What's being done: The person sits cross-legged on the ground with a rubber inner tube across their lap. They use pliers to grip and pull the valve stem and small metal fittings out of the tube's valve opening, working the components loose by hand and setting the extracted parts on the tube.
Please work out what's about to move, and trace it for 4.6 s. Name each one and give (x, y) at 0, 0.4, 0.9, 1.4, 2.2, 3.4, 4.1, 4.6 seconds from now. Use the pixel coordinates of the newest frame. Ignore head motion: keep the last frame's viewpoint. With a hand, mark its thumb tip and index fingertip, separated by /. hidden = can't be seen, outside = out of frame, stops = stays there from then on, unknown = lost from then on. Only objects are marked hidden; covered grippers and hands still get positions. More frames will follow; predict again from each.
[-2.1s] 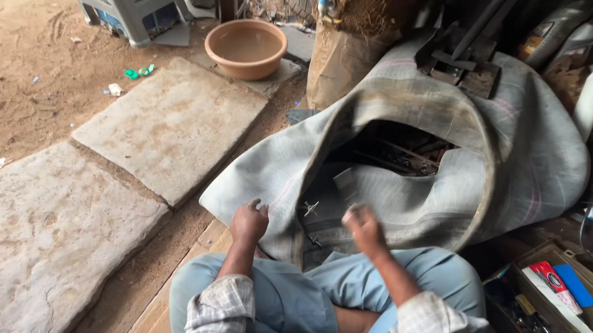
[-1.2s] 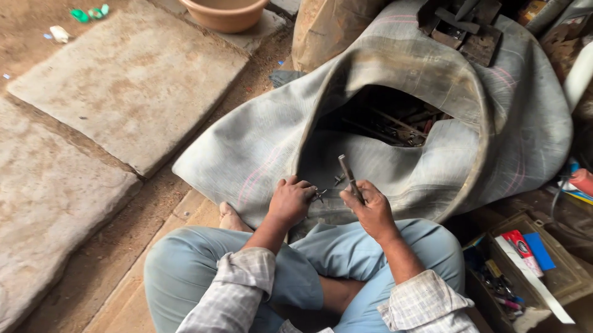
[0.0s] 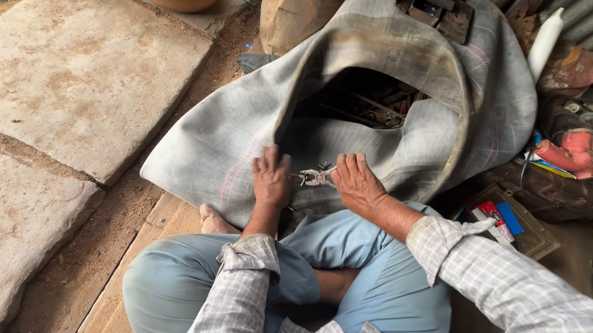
metal pliers: (322, 177) (322, 186) (324, 190) (321, 190) (337, 169) (315, 179) (322, 191) (314, 202)
silver cross-shaped valve tool: (305, 178) (309, 185) (311, 188) (311, 185) (295, 172) (307, 180) (311, 185) (303, 189)
left hand: (287, 175)/(288, 163) (281, 176)/(273, 169) (281, 176)/(276, 171) (280, 176)/(276, 170) (277, 168)/(275, 168) (281, 174)/(278, 174) stops
right hand: (343, 179)/(347, 169) (341, 189)/(332, 167) (345, 202)/(337, 175) (332, 206)/(336, 210) (350, 196)/(345, 191) (335, 187)/(326, 164) (337, 207)/(341, 204) (323, 209)/(317, 214)

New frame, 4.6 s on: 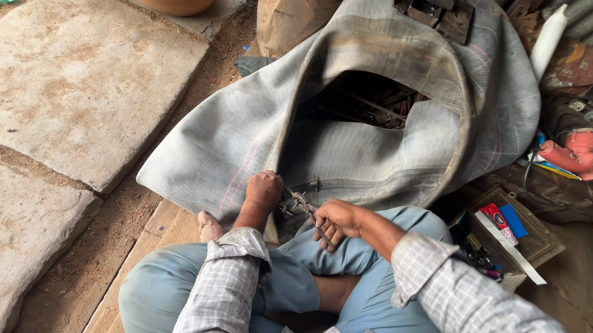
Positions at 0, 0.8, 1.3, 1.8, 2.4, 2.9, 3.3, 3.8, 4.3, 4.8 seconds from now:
metal pliers: (310, 213) (335, 203) (331, 204) (326, 189) (312, 195) (316, 201) (317, 200) (309, 200) (299, 197) (331, 180)
silver cross-shaped valve tool: (298, 199) (298, 187) (298, 187) (304, 186) (306, 189) (305, 195) (301, 190) (293, 189) (291, 193) (284, 185)
right hand: (319, 221)/(313, 226) (344, 225)/(333, 212) (335, 216)/(351, 215) (353, 197)/(348, 179) (333, 204)/(325, 180) (335, 217)/(334, 206) (331, 213)/(328, 199) (323, 217)/(319, 189) (329, 204)/(321, 190) (352, 192)/(341, 162)

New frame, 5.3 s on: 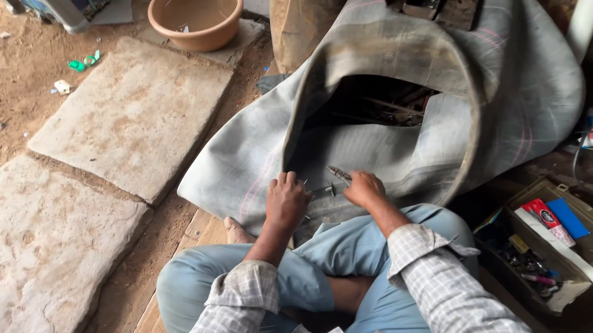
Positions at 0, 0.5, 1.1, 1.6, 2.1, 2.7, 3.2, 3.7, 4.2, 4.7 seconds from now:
metal pliers: (341, 175) (340, 174) (329, 189) (339, 197) stops
silver cross-shaped valve tool: (304, 183) (282, 188) (291, 194) (295, 190) (299, 195) (295, 191) (296, 189) (286, 197) (296, 186) (294, 184)
left hand: (312, 196)/(301, 191) (271, 181)/(277, 195) (287, 184)/(290, 199) (285, 185)/(296, 195) (291, 200)/(303, 205) (292, 172)/(286, 171) (294, 177)/(291, 182) (315, 211)/(318, 208) (285, 174)/(283, 174) (286, 185)/(286, 190)
right hand: (350, 189)/(353, 183) (346, 187)/(350, 182) (321, 187)/(329, 181) (305, 198)/(301, 202) (303, 186)/(303, 188) (299, 204)/(297, 202) (299, 194)/(296, 198) (282, 189)/(284, 187) (302, 195)/(300, 198) (303, 182)/(300, 187)

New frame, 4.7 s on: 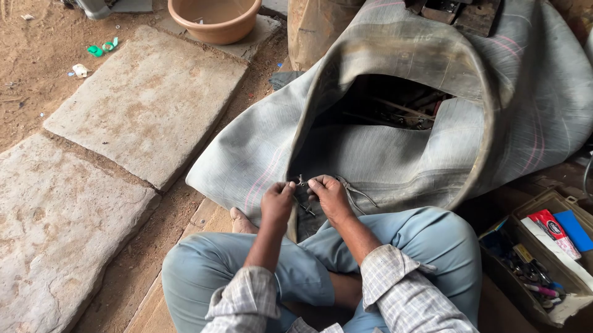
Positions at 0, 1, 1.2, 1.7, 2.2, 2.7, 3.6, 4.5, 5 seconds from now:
left hand: (293, 183)/(293, 188) (293, 178)/(291, 183) (292, 179)/(293, 183) (292, 192)/(295, 194) (287, 175)/(289, 177) (296, 180)/(296, 185) (293, 180)/(292, 183) (293, 184)/(294, 187) (294, 194)/(297, 196)
right hand: (311, 181)/(308, 185) (309, 185)/(307, 187) (308, 184)/(305, 187) (297, 176)/(297, 178) (311, 184)/(310, 186) (311, 184)/(310, 188) (310, 187)/(309, 190) (307, 184)/(305, 189) (295, 179)/(299, 179)

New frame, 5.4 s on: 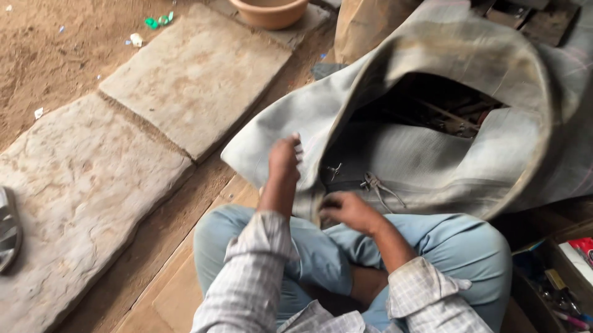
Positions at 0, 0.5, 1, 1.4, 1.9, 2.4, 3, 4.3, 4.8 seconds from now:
left hand: (296, 135)/(298, 140) (234, 129)/(237, 131) (294, 151)/(290, 149) (328, 170)/(326, 173) (328, 173)/(326, 180) (324, 185)/(323, 184) (324, 176)/(324, 179) (330, 188)/(330, 191) (324, 174)/(325, 173)
right hand: (325, 209)/(325, 207) (283, 251)/(284, 234) (332, 203)/(334, 205) (345, 182)/(342, 188) (345, 172)/(341, 177) (335, 170)/(338, 176) (342, 177)/(340, 181) (334, 169)/(333, 172) (343, 179)/(341, 183)

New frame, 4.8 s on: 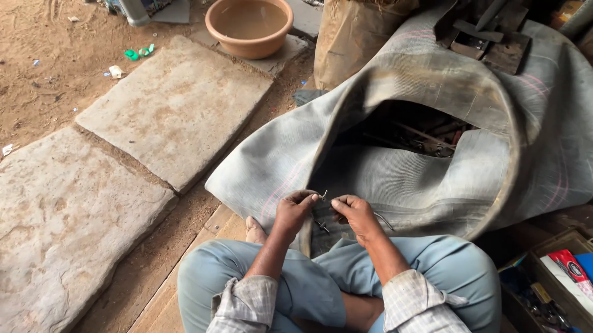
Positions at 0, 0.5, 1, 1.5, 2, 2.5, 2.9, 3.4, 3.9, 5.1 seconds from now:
metal pliers: (380, 217) (380, 217) (380, 217) (380, 217) (380, 217) (380, 217) (380, 217) (371, 218) (367, 221) (367, 221)
dark cross-shaped valve tool: hidden hidden hidden hidden hidden hidden hidden (353, 209) hidden (325, 205)
left hand: (315, 197)/(316, 195) (322, 200)/(322, 204) (319, 196)/(321, 196) (321, 201)/(321, 204) (319, 200)/(321, 200) (320, 199)/(320, 203) (330, 211)/(329, 215) (303, 195)/(305, 196) (314, 202)/(317, 197) (323, 206)/(329, 196)
right hand: (334, 202)/(332, 205) (339, 199)/(337, 202) (341, 192)/(338, 196) (337, 199)/(335, 203) (340, 195)/(338, 199) (337, 198)/(335, 201) (329, 191)/(330, 193) (357, 198)/(359, 198) (350, 217)/(349, 212) (330, 204)/(329, 200)

